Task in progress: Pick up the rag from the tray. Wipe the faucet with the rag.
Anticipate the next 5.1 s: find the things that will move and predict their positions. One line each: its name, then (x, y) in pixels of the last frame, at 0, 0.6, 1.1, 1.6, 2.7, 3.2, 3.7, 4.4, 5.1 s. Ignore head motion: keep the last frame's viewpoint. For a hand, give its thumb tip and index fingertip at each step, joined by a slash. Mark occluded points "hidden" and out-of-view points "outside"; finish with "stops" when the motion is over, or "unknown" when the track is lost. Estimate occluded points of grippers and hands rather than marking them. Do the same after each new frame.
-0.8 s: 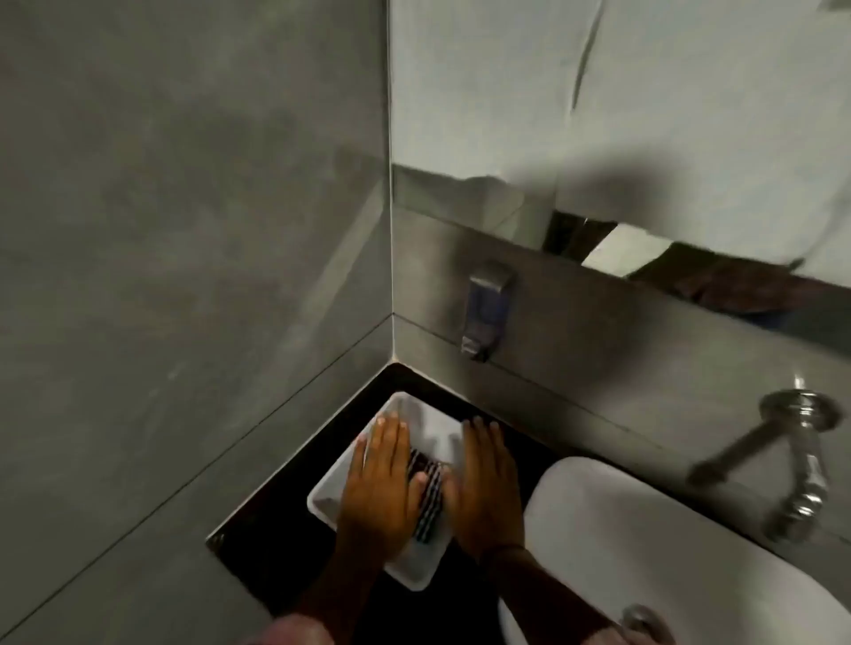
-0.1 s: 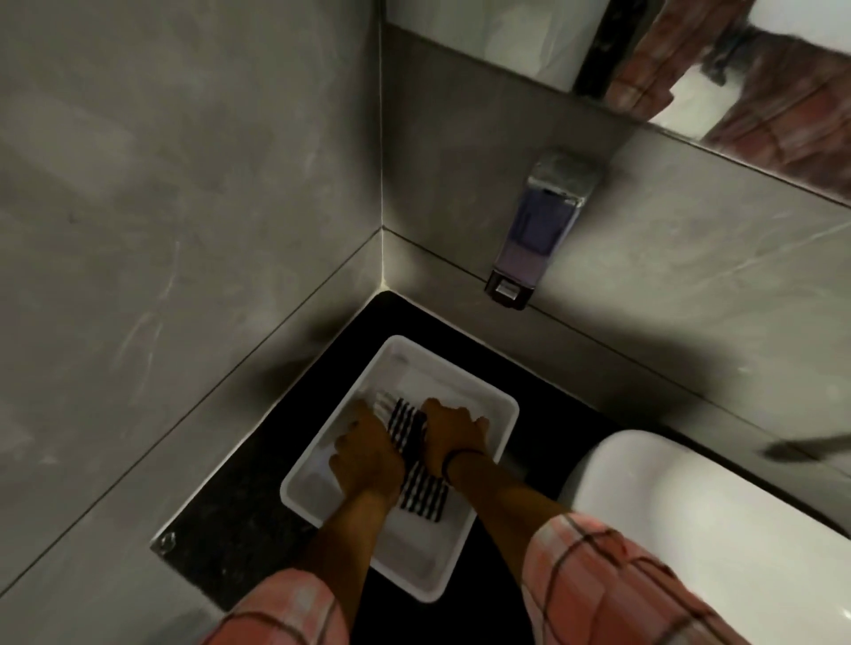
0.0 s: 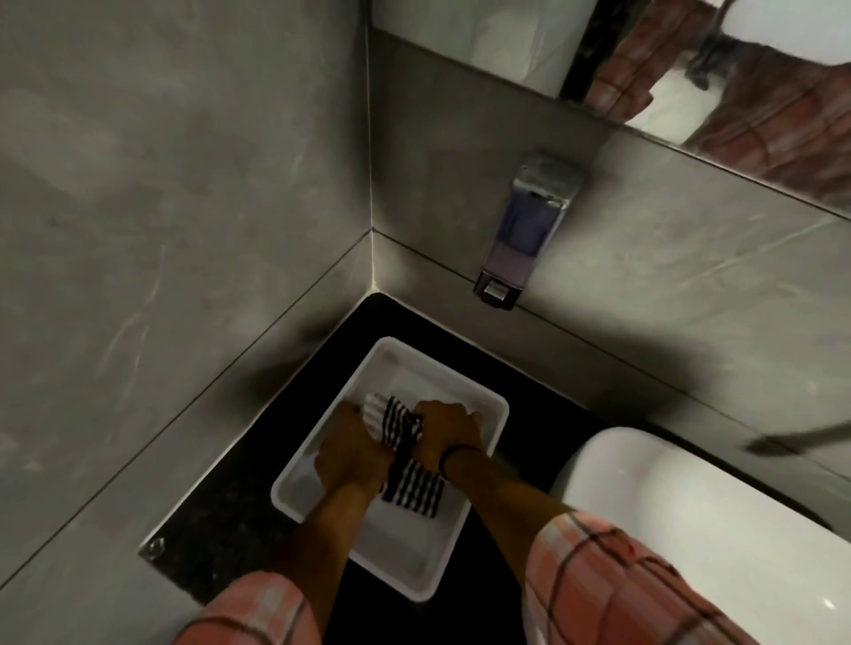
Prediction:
black and white checkered rag: (406, 453) (606, 512) outside outside outside outside outside outside outside
left hand: (391, 439)/(364, 416) (618, 494)/(595, 397) (659, 532)/(609, 432) (657, 536)/(608, 435) (672, 537)/(609, 432) (688, 547)/(609, 426) (663, 544)/(610, 433) (675, 542)/(613, 431) (678, 543)/(612, 432)
right hand: (410, 440)/(414, 423) (600, 524)/(589, 538) outside outside outside unknown

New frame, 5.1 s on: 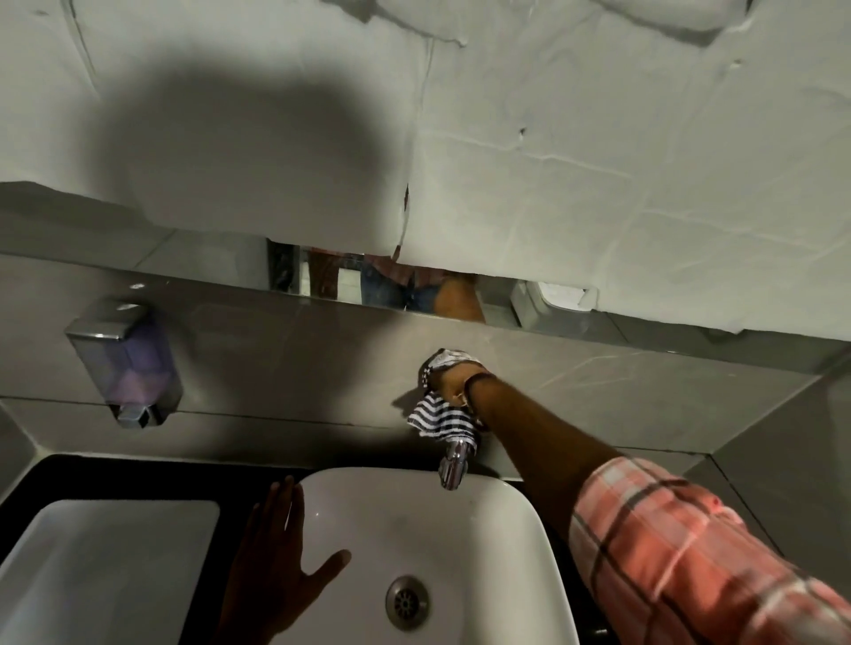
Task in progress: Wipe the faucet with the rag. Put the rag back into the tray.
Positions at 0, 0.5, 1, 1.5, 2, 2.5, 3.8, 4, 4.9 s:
black and white checkered rag: (441, 399) (442, 401) (440, 399) (446, 439) (438, 401) (442, 459) (433, 485) (412, 543) (214, 636)
left hand: (346, 548)/(292, 485) (347, 550)/(292, 484) (348, 549)/(293, 483) (346, 551)/(295, 486) (347, 548)/(296, 481) (345, 545)/(296, 480) (344, 547)/(295, 482) (341, 542)/(295, 481) (150, 593)/(126, 576)
right hand: (429, 393)/(429, 397) (436, 392)/(447, 393) (437, 398)/(432, 395) (444, 433)/(457, 438) (434, 392)/(441, 391) (446, 451)/(455, 428) (429, 474)/(440, 473) (414, 524)/(417, 515) (310, 536)/(220, 569)

